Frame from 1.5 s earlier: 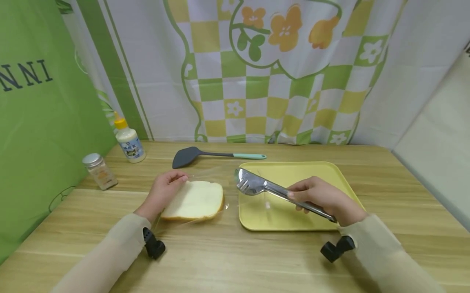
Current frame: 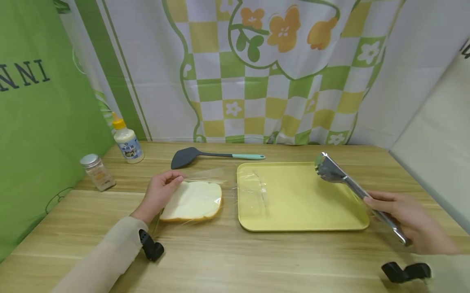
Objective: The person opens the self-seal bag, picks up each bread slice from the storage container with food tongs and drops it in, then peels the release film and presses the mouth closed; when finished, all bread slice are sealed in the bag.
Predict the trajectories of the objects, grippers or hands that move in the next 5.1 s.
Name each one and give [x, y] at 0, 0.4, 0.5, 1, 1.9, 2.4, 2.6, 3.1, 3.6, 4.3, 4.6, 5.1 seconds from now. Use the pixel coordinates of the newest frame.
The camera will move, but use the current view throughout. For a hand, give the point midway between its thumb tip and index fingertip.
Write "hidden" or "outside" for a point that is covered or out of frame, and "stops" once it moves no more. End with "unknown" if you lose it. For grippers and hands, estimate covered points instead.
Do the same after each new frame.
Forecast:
metal food tongs: [356, 189] [367, 191] [370, 192] [380, 195] [383, 198] stops
clear self-seal bag with bread slices: [201, 199] [201, 198] [201, 198] [201, 199] [202, 199] [207, 199] [207, 199] [207, 199] [219, 197] stops
left hand: [188, 176] [188, 176] [187, 177] [187, 177] [189, 178] [193, 160] [209, 149] [244, 159] [250, 170] [250, 173] stops

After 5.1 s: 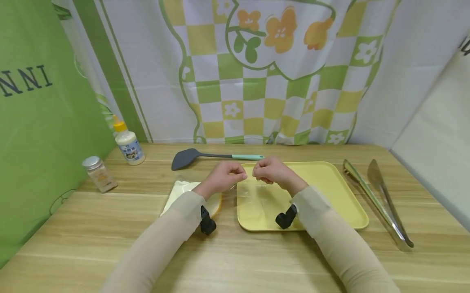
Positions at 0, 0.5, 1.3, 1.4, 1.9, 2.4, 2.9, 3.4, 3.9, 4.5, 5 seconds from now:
thin clear release film strip: hidden hidden hidden hidden hidden [262, 183] [277, 187] [293, 191] [314, 187] [311, 230] [298, 257]
left hand: [249, 176] [249, 176] [246, 175] [246, 175] [246, 174] [237, 164] [233, 164] [231, 161] stops
right hand: [259, 176] [260, 177] [253, 175] [253, 175] [255, 174] [274, 177] [309, 183] [349, 183] [367, 169] [348, 241] [339, 237]

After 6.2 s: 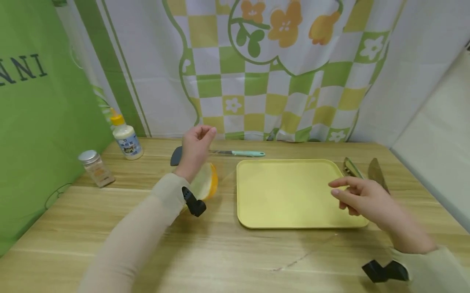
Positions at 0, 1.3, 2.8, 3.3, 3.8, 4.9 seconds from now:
clear self-seal bag with bread slices: [203, 179] [221, 171] [234, 178] stops
left hand: [220, 131] [211, 91] [186, 132] [180, 133] [179, 142] [182, 147]
right hand: [331, 187] [276, 155] [275, 132] [281, 127] [290, 134] [288, 135]

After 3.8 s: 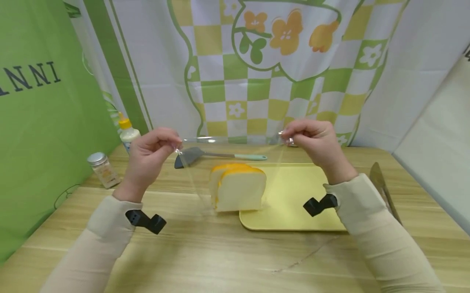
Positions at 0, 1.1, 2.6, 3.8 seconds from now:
clear self-seal bag with bread slices: [236, 181] [237, 180] [237, 180] [203, 188]
left hand: [183, 144] [187, 148] [188, 148] [173, 140]
right hand: [289, 137] [288, 138] [281, 148] [239, 146]

